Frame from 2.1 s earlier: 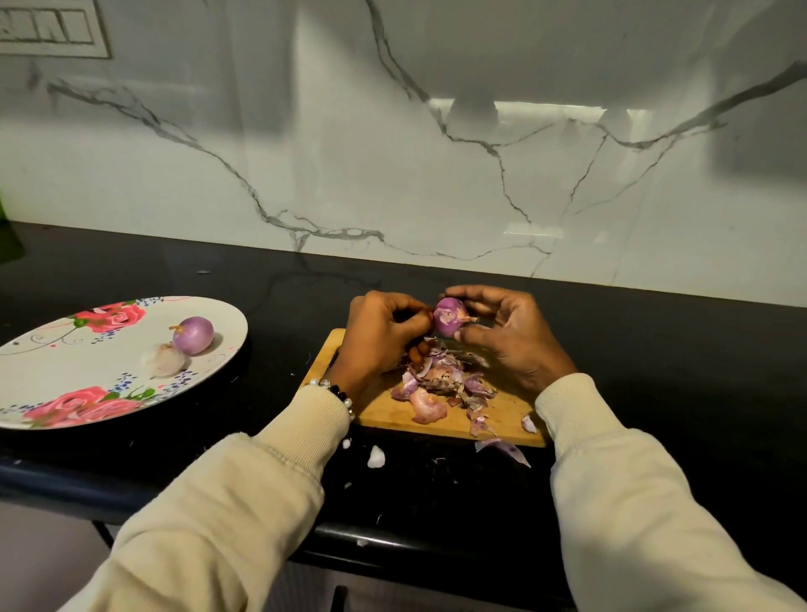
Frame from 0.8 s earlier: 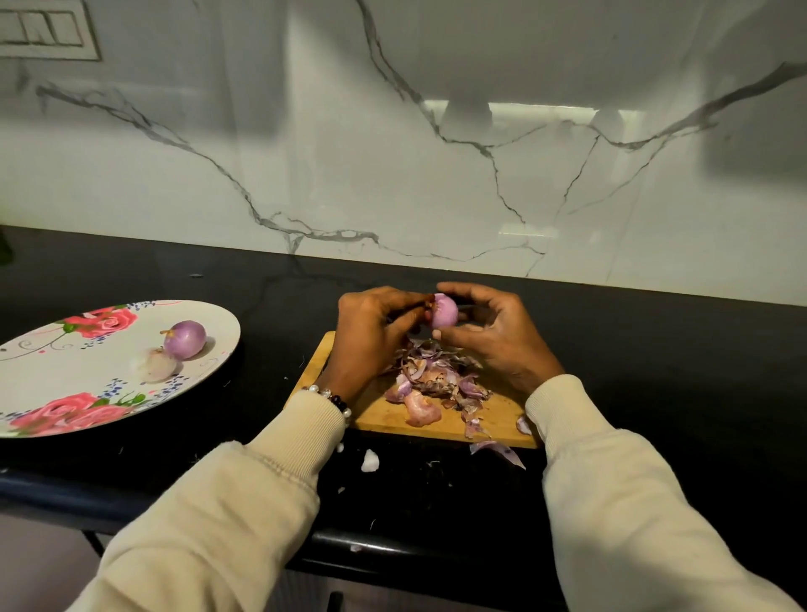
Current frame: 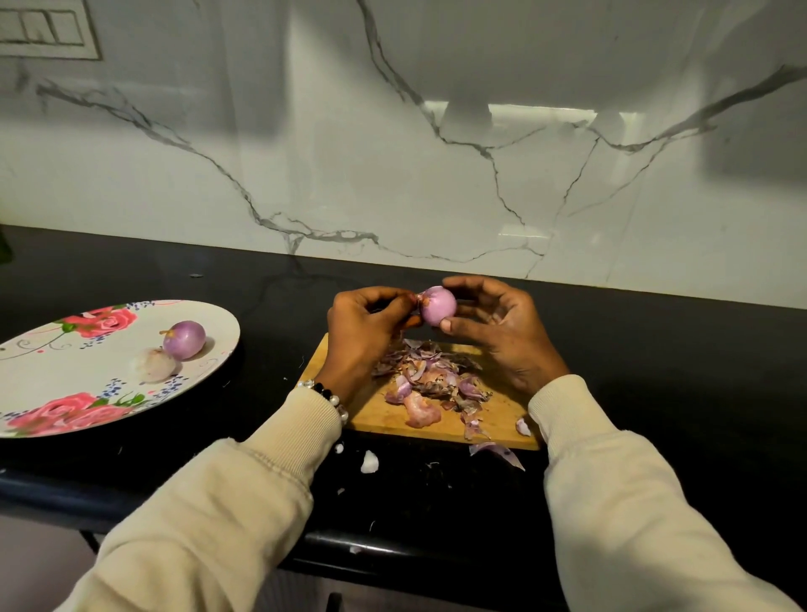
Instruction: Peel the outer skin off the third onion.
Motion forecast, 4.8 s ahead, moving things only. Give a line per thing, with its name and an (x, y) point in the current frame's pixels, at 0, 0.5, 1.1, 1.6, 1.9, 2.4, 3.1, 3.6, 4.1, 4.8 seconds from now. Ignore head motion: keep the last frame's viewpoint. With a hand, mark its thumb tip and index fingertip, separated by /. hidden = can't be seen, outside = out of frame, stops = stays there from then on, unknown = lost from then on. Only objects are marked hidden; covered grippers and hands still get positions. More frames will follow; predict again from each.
left hand: (414, 300)/(419, 296) (420, 304)/(425, 299) (417, 300)/(427, 307) (386, 300)/(397, 293) (410, 296)/(417, 291) (419, 306)/(425, 298) (415, 314)/(420, 311) (410, 314)/(417, 313) (405, 308)/(424, 310) (420, 298)/(422, 300)
right hand: (440, 329)/(445, 286) (438, 331)/(449, 287) (430, 337)/(436, 294) (446, 317)/(444, 283) (447, 312)/(441, 282) (453, 312)/(435, 289) (434, 334)/(431, 293) (430, 335)/(425, 293) (436, 323)/(436, 286) (451, 306)/(448, 276)

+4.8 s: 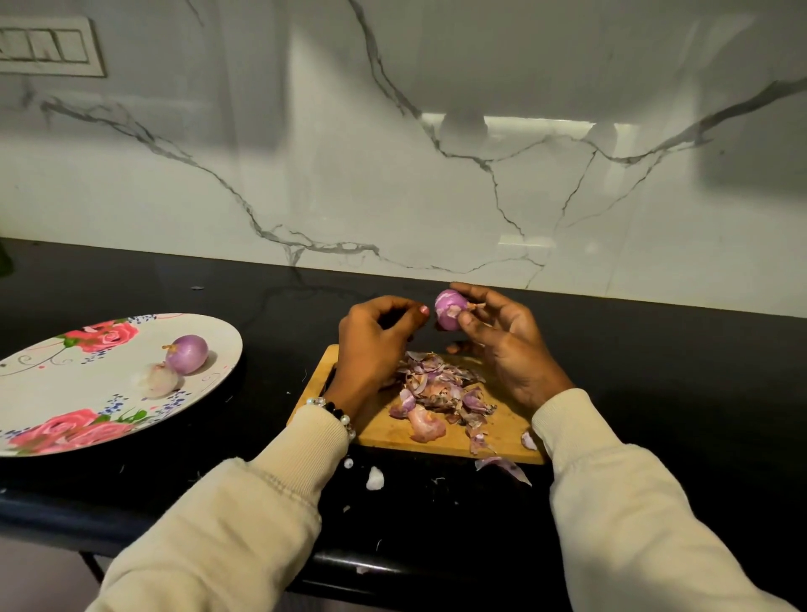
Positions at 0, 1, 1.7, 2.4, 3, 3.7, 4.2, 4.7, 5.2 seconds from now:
purple onion with dry stem: (451, 309) (442, 312) (432, 322) (460, 312) (454, 317) (447, 317) (444, 324) (439, 323) (438, 327)
left hand: (424, 311)/(425, 312) (424, 321)/(428, 323) (421, 334)/(423, 333) (428, 338)/(439, 329) (438, 330)/(436, 328) (409, 321)/(416, 327) (424, 317)/(425, 304) (416, 320)/(423, 320) (417, 328)/(422, 325)
right hand: (454, 319)/(451, 288) (442, 334)/(444, 293) (432, 345)/(429, 300) (469, 304)/(454, 304) (462, 310)/(448, 306) (455, 318)/(442, 298) (445, 340)/(439, 303) (441, 341)/(438, 303) (440, 346)/(435, 308)

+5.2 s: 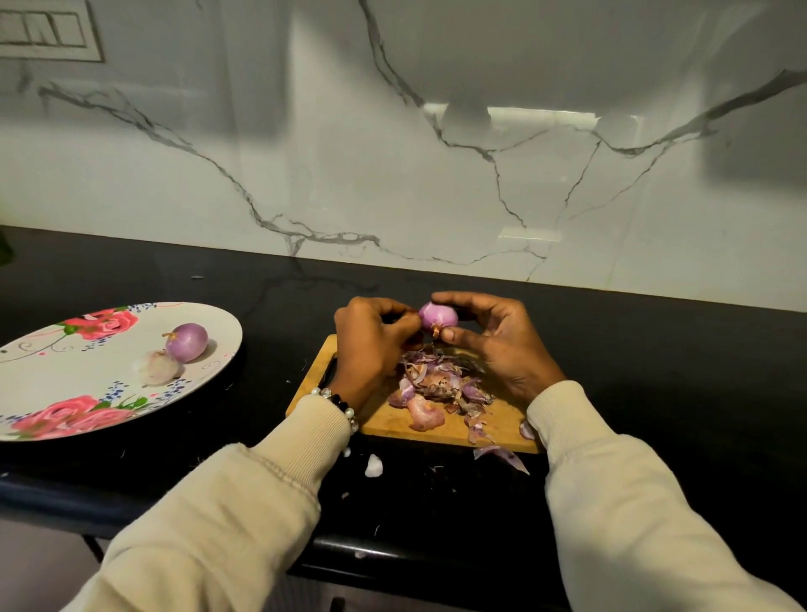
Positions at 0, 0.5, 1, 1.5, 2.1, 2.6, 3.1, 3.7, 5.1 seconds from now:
purple onion with dry stem: (438, 318) (445, 310) (438, 321) (442, 309) (436, 310) (447, 300) (447, 305) (444, 318) (430, 317)
left hand: (417, 318)/(422, 316) (420, 308)/(427, 303) (415, 319)/(422, 310) (417, 298)/(428, 308) (402, 307)/(416, 315) (418, 293)/(420, 298) (405, 322)/(406, 295) (426, 303)/(430, 307) (402, 308)/(413, 317)
right hand: (440, 336)/(436, 298) (448, 328)/(444, 292) (441, 337)/(434, 301) (448, 326)/(444, 290) (447, 322)/(439, 288) (461, 310)/(451, 280) (461, 310)/(446, 284) (452, 324)/(440, 295) (435, 334)/(428, 295)

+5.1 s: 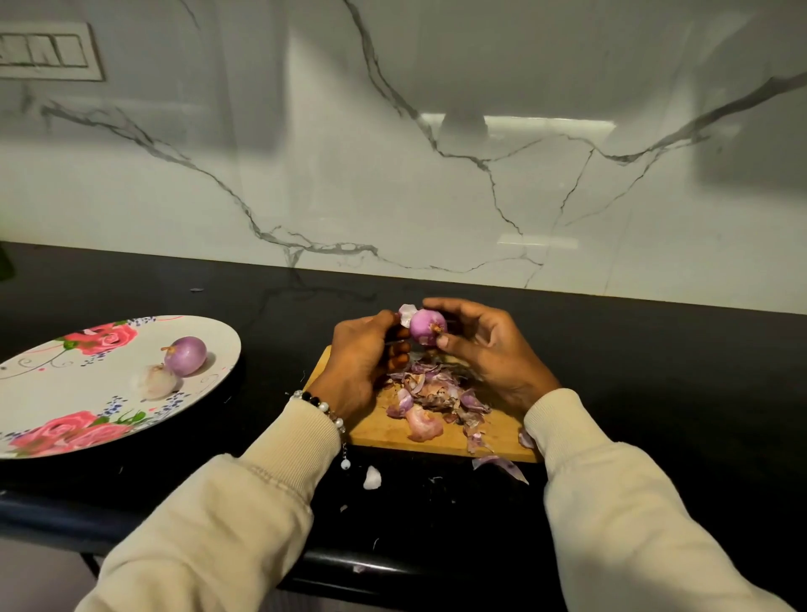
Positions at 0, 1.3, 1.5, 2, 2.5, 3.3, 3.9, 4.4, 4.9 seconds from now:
purple onion with dry stem: (427, 327) (446, 320) (444, 325) (452, 310) (466, 306) (443, 319) (437, 318) (443, 327) (474, 338)
left hand: (400, 318)/(411, 326) (428, 316)/(428, 304) (420, 320)/(423, 315) (401, 318)/(411, 322) (402, 315)/(421, 298) (428, 325)/(428, 319) (414, 320)/(423, 325) (417, 329)/(427, 325) (369, 326)/(390, 310)
right hand: (433, 343)/(425, 305) (449, 335)/(447, 290) (446, 343)/(443, 295) (459, 329)/(455, 277) (477, 320)/(465, 288) (448, 326)/(441, 299) (435, 335)/(438, 297) (439, 355)/(447, 311) (462, 352)/(483, 313)

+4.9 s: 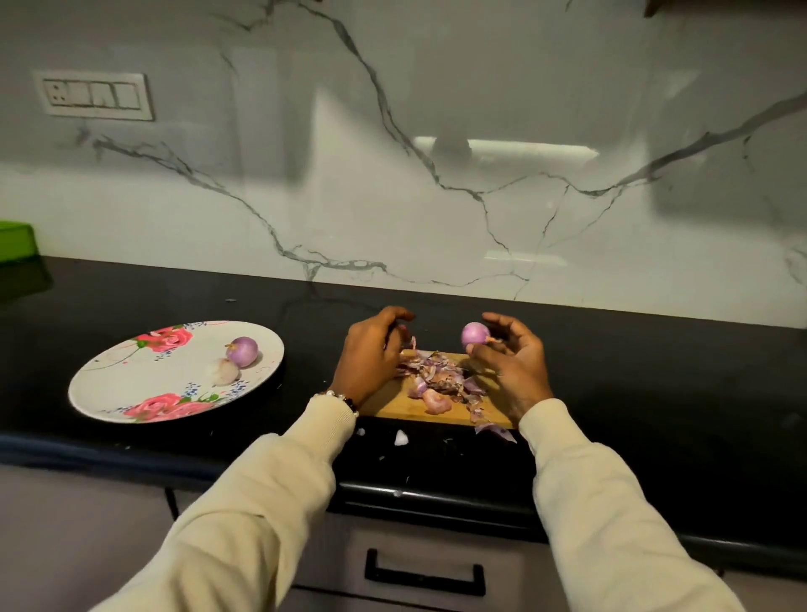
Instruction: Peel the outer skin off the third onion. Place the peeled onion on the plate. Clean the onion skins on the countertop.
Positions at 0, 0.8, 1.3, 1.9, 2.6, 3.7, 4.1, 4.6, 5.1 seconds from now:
purple onion with dry stem: (475, 336) (181, 365) (186, 382) stops
wooden cutting board: (435, 390) (435, 390) (435, 390) (436, 386) (443, 357) (460, 325) (514, 330) (656, 423) (674, 426)
pile of onion skins: (444, 380) (444, 380) (444, 380) (444, 380) (446, 351) (462, 406) stops
left hand: (395, 326)/(410, 315) (81, 352)/(99, 345) (134, 341)/(147, 331) (361, 351)/(349, 367) (349, 335)/(360, 331) (358, 343)/(357, 299) (401, 306)/(398, 301) (583, 397)/(555, 386) (584, 394)/(571, 370)
right hand: (466, 347)/(482, 318) (181, 366)/(178, 347) (237, 351)/(241, 339) (515, 350)/(516, 353) (519, 367)/(532, 340) (539, 350)/(558, 319) (593, 363)/(602, 339) (728, 477)/(751, 470) (702, 469)/(741, 481)

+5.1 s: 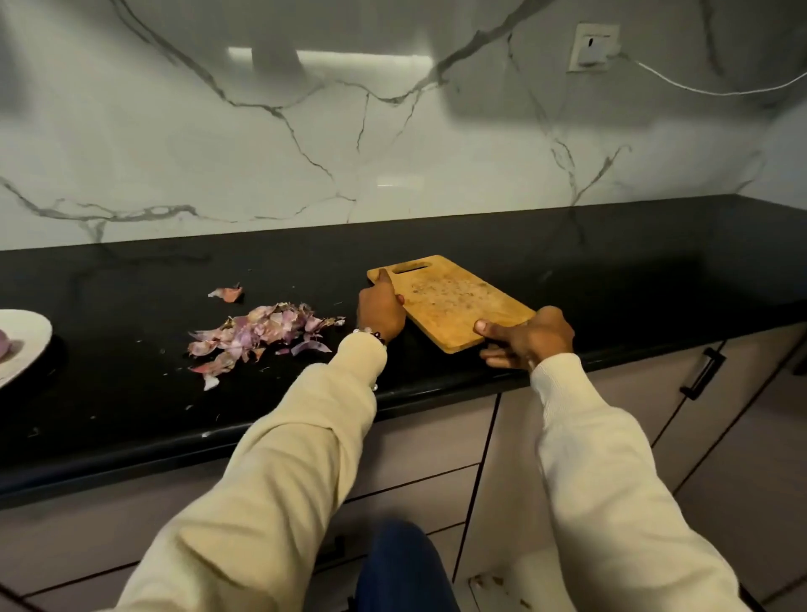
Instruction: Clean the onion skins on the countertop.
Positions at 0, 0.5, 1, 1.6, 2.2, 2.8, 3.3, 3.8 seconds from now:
wooden cutting board: (451, 300) (445, 300) (411, 301) stops
pile of onion skins: (261, 333) (261, 333) (261, 333) (242, 333) (238, 323) (229, 316) (207, 319) outside
left hand: (396, 294)/(386, 276) (411, 295)/(390, 268) (255, 285)/(264, 275) (230, 312)/(218, 305) (210, 272)/(214, 278) (186, 277)/(241, 303) (151, 302)/(200, 291) outside
right hand: (474, 328)/(504, 329) (458, 340)/(484, 338) (350, 304)/(359, 303) (240, 308)/(262, 285) (228, 270)/(227, 296) (244, 267)/(216, 296) (231, 281)/(208, 288) outside

